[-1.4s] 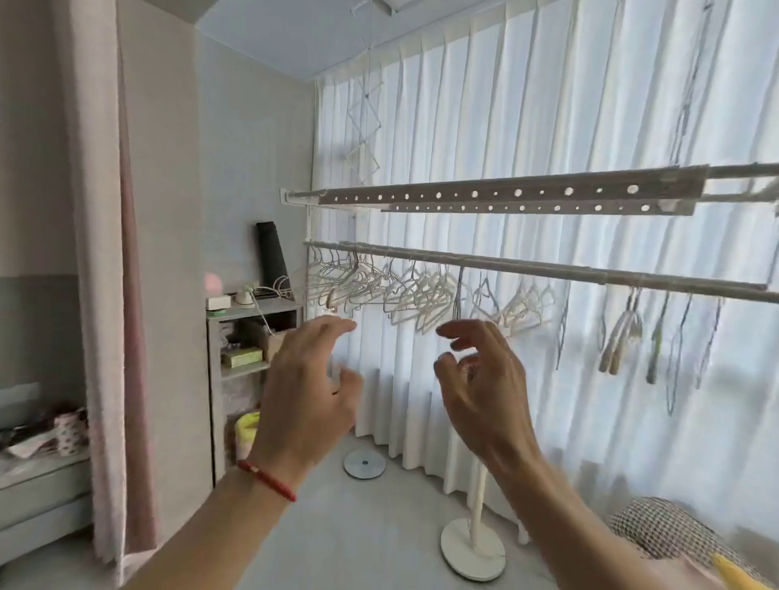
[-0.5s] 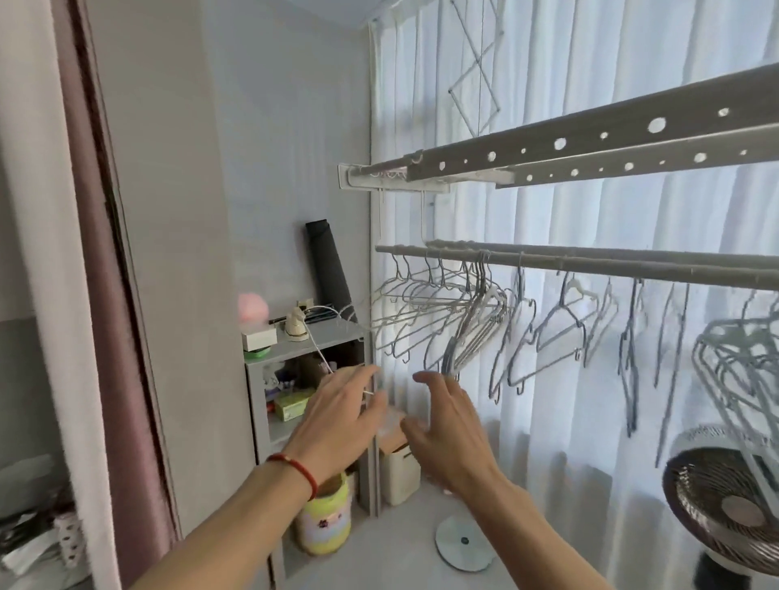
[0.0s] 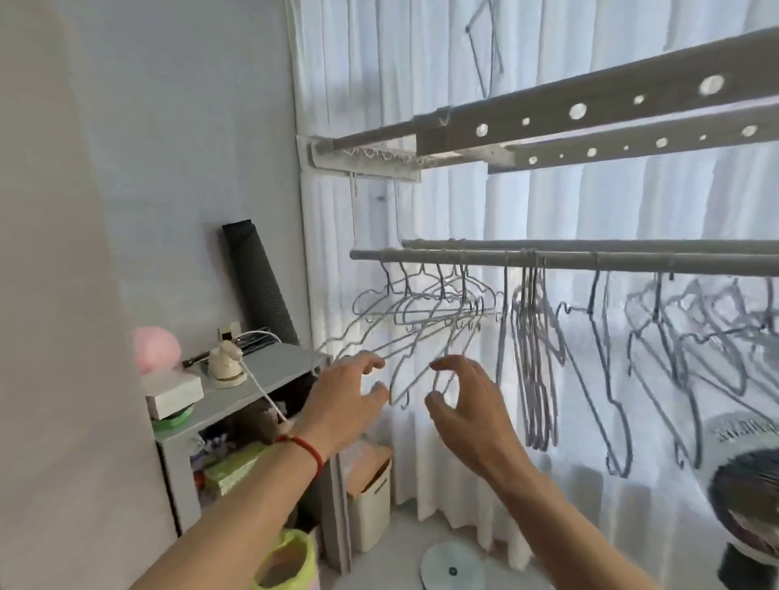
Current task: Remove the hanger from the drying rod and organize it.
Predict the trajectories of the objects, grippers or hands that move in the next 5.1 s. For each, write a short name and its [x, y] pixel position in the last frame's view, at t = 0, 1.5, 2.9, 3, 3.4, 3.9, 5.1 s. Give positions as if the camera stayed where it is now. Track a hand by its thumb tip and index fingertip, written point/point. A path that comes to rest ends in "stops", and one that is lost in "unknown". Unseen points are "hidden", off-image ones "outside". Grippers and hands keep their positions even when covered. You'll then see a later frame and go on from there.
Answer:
bunch of metal wire hangers: [536, 359] [413, 339] [423, 315] stops
metal wire hanger: [599, 371] [599, 371] [599, 371] [599, 371] [583, 372] [597, 381] [456, 324]
metal wire hanger: hidden hidden [691, 334] [683, 335] [634, 363] [668, 366] [694, 367]
white plastic hanger: hidden [504, 332] [552, 356] [559, 362] [564, 364] [551, 363] [563, 356]
left hand: [382, 382]/[386, 359] [452, 315]/[471, 306] [563, 334]/[563, 343] [573, 335]/[568, 344] [578, 344]/[569, 334] [590, 341]/[570, 332] [488, 282]/[467, 287]
right hand: [430, 392]/[429, 362] [451, 332]/[448, 322] [614, 335]/[642, 314] [655, 347]/[700, 335] [620, 357]/[615, 355] [651, 365]/[664, 344] [539, 308]/[548, 282]

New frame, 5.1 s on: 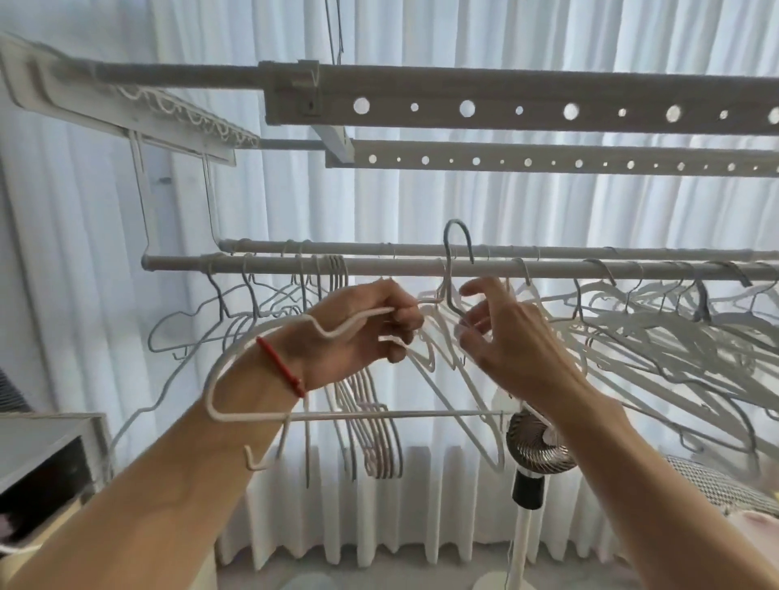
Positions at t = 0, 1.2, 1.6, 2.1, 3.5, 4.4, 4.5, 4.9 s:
metal wire hanger: [383, 365] outside [432, 384] [400, 369] [574, 379] stops
metal wire hanger: [554, 359] [554, 359] [533, 355] [520, 366] [639, 457] [351, 540] [335, 530] [364, 524]
white plastic hanger: [450, 377] [450, 377] [450, 377] [450, 377] [450, 377] [450, 377] [438, 357] [440, 376]
left hand: [417, 304]/[399, 315] [446, 473]/[465, 501] [409, 320]/[425, 317] [389, 317]/[403, 320] [589, 467]/[548, 437] [365, 484]/[375, 498] [355, 469]/[363, 485] [395, 468]/[411, 468]
right hand: [455, 326]/[460, 295] [483, 489]/[458, 444] [544, 379]/[532, 354] [552, 372]/[548, 392] [675, 432]/[708, 466] [429, 393]/[439, 353] [413, 401]/[423, 342] [447, 386]/[446, 385]

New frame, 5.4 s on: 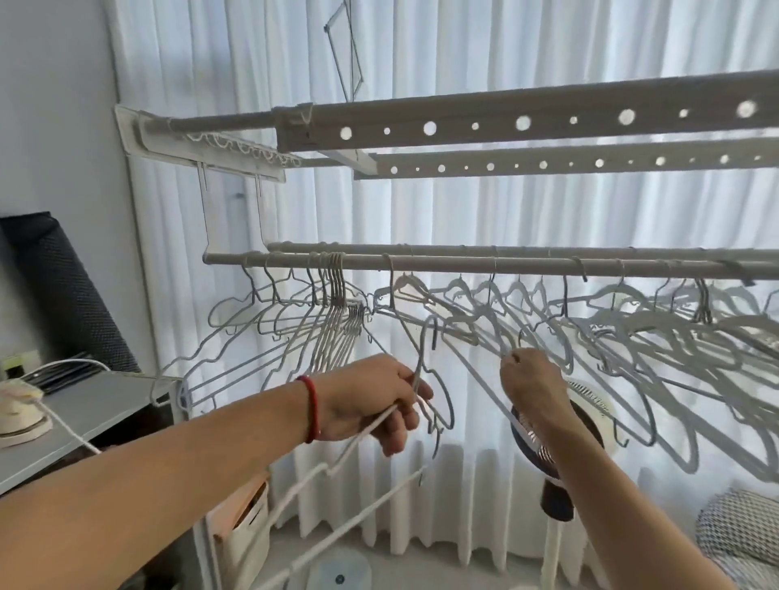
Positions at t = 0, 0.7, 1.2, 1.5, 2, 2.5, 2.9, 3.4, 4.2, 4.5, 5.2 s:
metal wire hanger: [359, 462] [488, 437] [434, 358] [428, 364] [471, 356] [488, 362] [478, 368] [456, 355] [456, 355] [456, 355] [453, 364]
metal wire hanger: [584, 365] [584, 365] [584, 365] [584, 365] [597, 357] [604, 352] [586, 344] [587, 420] outside [392, 532] [409, 372]
white plastic hanger: [493, 365] [542, 371] [512, 362] [511, 367] [518, 353] stops
left hand: [405, 398]/[424, 400] [487, 360]/[506, 361] [432, 295]/[445, 301] [436, 314]/[443, 314] [486, 356]/[484, 352] [517, 349]/[506, 352] [527, 365]/[524, 365] [507, 401]/[491, 389] [497, 535]/[469, 567] [410, 468]/[401, 489] [414, 321]/[422, 322]
right hand: [513, 361]/[508, 379] [577, 368]/[564, 373] [548, 380]/[535, 370] [543, 378]/[529, 369] [634, 369]/[617, 363] [640, 344]/[630, 351] [617, 317]/[607, 318] [621, 411]/[612, 407] [572, 544]/[612, 579] [473, 373]/[513, 381] [458, 363]/[442, 376]

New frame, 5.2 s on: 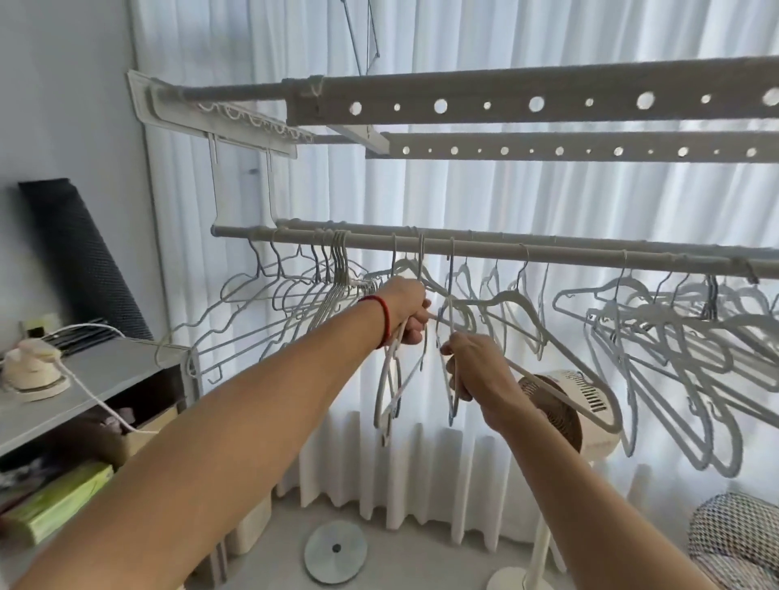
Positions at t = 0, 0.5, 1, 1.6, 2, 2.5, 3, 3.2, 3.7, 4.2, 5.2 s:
metal wire hanger: [450, 347] [468, 353] [433, 325] stops
metal wire hanger: [408, 353] [409, 328] [488, 335] stops
bunch of three metal hangers: [280, 286] [280, 286] [280, 286] [278, 277] [301, 285] [325, 290] [319, 273] [314, 262] [244, 327] [131, 356] [236, 498]
left hand: [415, 302]/[423, 304] [418, 286]/[430, 290] [362, 288]/[368, 292] [226, 284]/[230, 274] [269, 277]/[265, 281] [319, 266]/[320, 277] [315, 247]/[312, 256] [311, 246]/[306, 248] [255, 309]/[248, 313] [143, 332]/[141, 344] [184, 509]/[193, 485]
right hand: [456, 346]/[439, 357] [478, 351]/[463, 366] [370, 304]/[379, 280] [256, 285]/[263, 273] [286, 271]/[294, 267] [299, 263]/[306, 258] [302, 268]/[306, 263] [299, 270]/[304, 264] [289, 271]/[294, 282] [125, 297]/[132, 313] [290, 417]/[305, 452]

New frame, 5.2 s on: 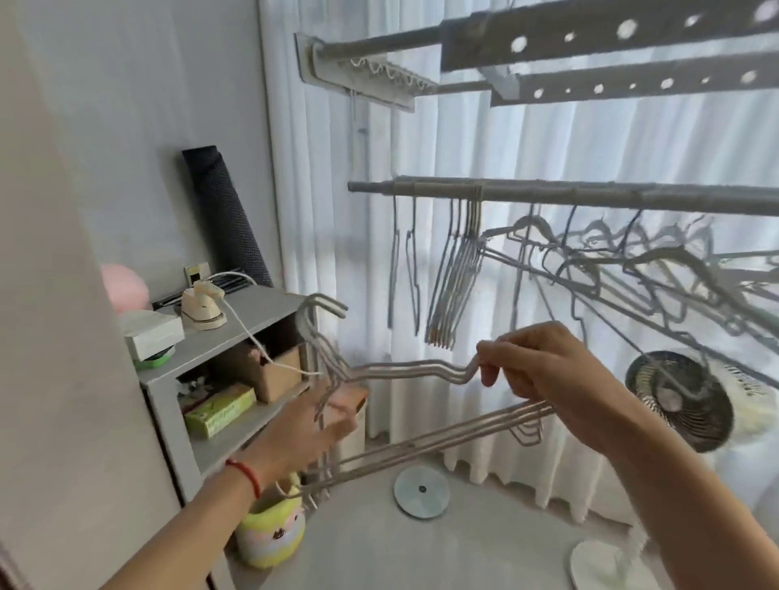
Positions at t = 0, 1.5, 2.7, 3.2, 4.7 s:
metal wire hanger: [521, 280] [521, 280] [557, 325] [564, 294] [564, 294]
metal wire hanger: [572, 286] [568, 300] [572, 330] [572, 296] [572, 296]
bunch of three metal hangers: [408, 414] [504, 255] [518, 290] stops
left hand: [363, 417]/[362, 401] [507, 227]/[525, 220] [593, 266]/[597, 258] outside outside
right hand: [476, 345]/[482, 379] [577, 286]/[578, 268] [570, 302]/[562, 298] outside outside

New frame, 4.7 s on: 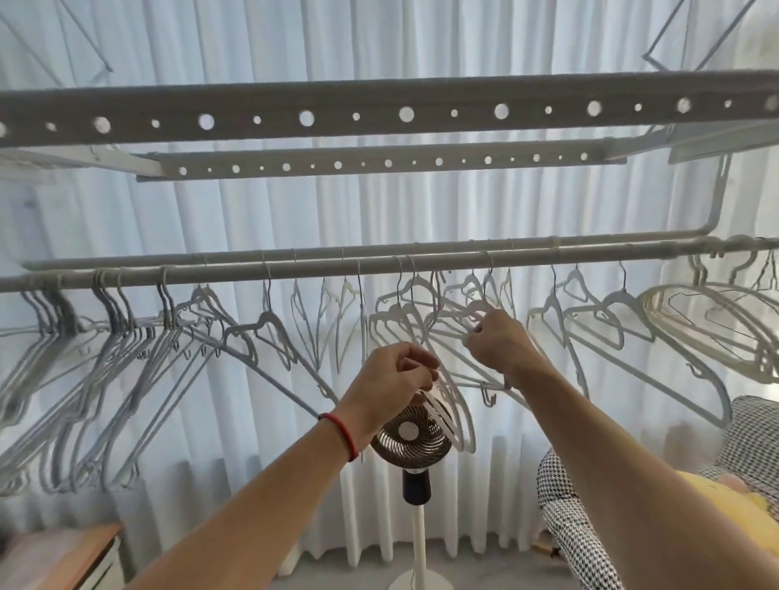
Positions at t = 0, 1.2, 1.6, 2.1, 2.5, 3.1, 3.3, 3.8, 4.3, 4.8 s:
metal wire hanger: [152, 383] [152, 383] [152, 383] [152, 383] [152, 383] [148, 396] [158, 393] [78, 410] [88, 397] [88, 397]
metal wire hanger: [164, 383] [164, 383] [164, 383] [164, 383] [164, 383] [155, 394] [164, 392] [86, 410] [95, 397] [95, 397]
bunch of three metal hangers: [97, 383] [97, 383] [97, 383] [97, 383] [97, 383] [97, 383] [98, 402] [69, 405] [67, 398] [67, 398]
pair of metal wire hangers: [469, 341] outside outside [33, 577] [194, 382] [213, 380] [193, 387] [105, 404] [117, 398] [117, 398]
white plastic hanger: [268, 355] [268, 355] [268, 355] [268, 355] [268, 355] [268, 355] [268, 355] [268, 355] [246, 377] [293, 355]
left hand: [423, 378]/[436, 369] outside outside [63, 463]/[59, 470] [174, 317]/[177, 320] [156, 324]/[163, 341] [91, 325]/[101, 334] [123, 316]/[141, 311] [252, 342]/[245, 365] [315, 336]/[266, 333]
right hand: [473, 336]/[472, 332] outside [205, 565]/[217, 538] [155, 395]/[154, 398] [219, 368]/[209, 366] [179, 325]/[192, 313] [163, 327]/[175, 307] [123, 345]/[119, 343] [236, 392]/[251, 377] [382, 385]/[432, 347]

